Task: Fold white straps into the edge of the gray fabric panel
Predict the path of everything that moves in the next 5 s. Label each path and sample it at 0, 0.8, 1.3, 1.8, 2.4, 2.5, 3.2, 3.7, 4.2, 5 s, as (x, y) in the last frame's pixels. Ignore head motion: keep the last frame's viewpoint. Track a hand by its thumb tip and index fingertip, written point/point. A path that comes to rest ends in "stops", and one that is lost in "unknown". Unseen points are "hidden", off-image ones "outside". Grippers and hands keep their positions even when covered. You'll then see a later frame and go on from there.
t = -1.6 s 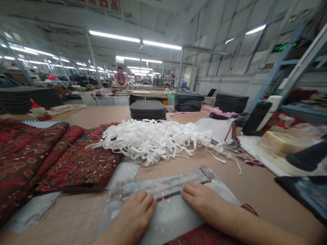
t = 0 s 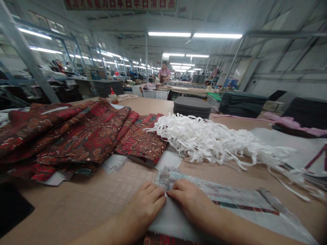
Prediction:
gray fabric panel: (209, 214) (210, 215) (209, 216) (208, 217) (218, 215) (213, 214) (221, 211) (220, 206) stops
left hand: (166, 203)/(167, 203) (167, 205)/(169, 209) (160, 193)/(162, 195) (165, 198)/(167, 195) (160, 197)/(168, 194) (155, 196)/(168, 195) (262, 212)/(262, 217) (256, 209)/(256, 209) (263, 210)/(261, 211) (261, 214)/(259, 216)
right hand: (173, 198)/(169, 201) (180, 200)/(174, 198) (173, 187)/(167, 191) (166, 184)/(164, 187) (172, 194)/(172, 198) (183, 203)/(183, 202) (290, 211)/(282, 212) (278, 213)/(278, 218) (277, 206)/(272, 207) (283, 224)/(274, 220)

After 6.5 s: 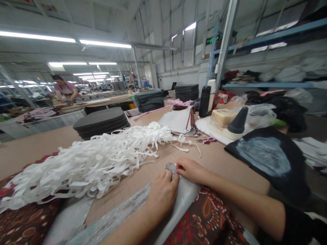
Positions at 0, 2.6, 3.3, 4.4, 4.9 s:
left hand: (176, 183)/(178, 178) (88, 192)/(95, 177) (77, 173)/(91, 159) (99, 176)/(104, 166) (100, 179)/(103, 170)
right hand: (179, 170)/(178, 172) (95, 150)/(97, 153) (140, 121)/(139, 124) (101, 131)/(101, 133) (94, 143)/(94, 148)

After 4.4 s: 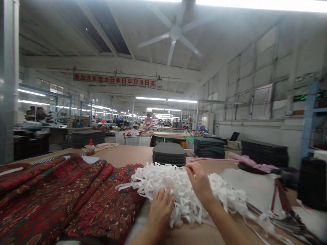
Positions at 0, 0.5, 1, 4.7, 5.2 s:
white strap: hidden (176, 176) (201, 176) outside outside
left hand: (167, 203)/(173, 196) (167, 207)/(170, 200) (165, 198)/(168, 194) outside outside
right hand: (191, 167)/(188, 168) (180, 173)/(178, 177) (213, 171)/(213, 172) outside outside

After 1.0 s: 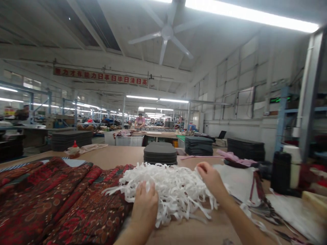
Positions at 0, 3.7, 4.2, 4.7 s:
white strap: (189, 173) outside outside outside
left hand: (155, 197)/(158, 192) outside outside outside
right hand: (201, 167)/(200, 169) outside outside outside

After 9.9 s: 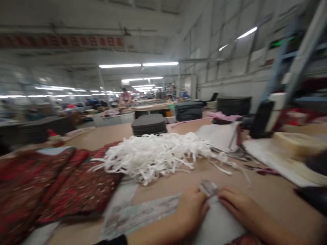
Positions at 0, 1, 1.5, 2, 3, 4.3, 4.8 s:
gray fabric panel: (176, 221) (178, 216) (173, 221) (169, 230) (165, 237) (155, 235) (149, 237)
left hand: (211, 209)/(214, 204) (206, 213)/(208, 208) (176, 223)/(182, 217) (143, 230)/(152, 230) (131, 242)/(135, 240) outside outside
right hand: (227, 202)/(224, 208) (222, 205)/(216, 205) (210, 209)/(206, 211) (211, 215)/(202, 219) (165, 235)/(163, 236) (121, 241)/outside (126, 234)/(115, 239)

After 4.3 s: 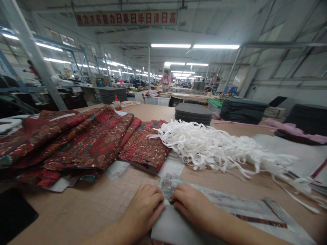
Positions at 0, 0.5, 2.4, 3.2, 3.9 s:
gray fabric panel: (212, 218) (215, 218) (228, 221) (229, 215) (227, 215)
left hand: (161, 205)/(163, 205) (170, 218)/(175, 219) (194, 203)/(195, 210) (283, 227)/(286, 227) (248, 222)/(256, 224)
right hand: (176, 203)/(174, 205) (183, 201)/(175, 200) (279, 224)/(270, 227) (293, 218)/(286, 221) (280, 213)/(285, 214)

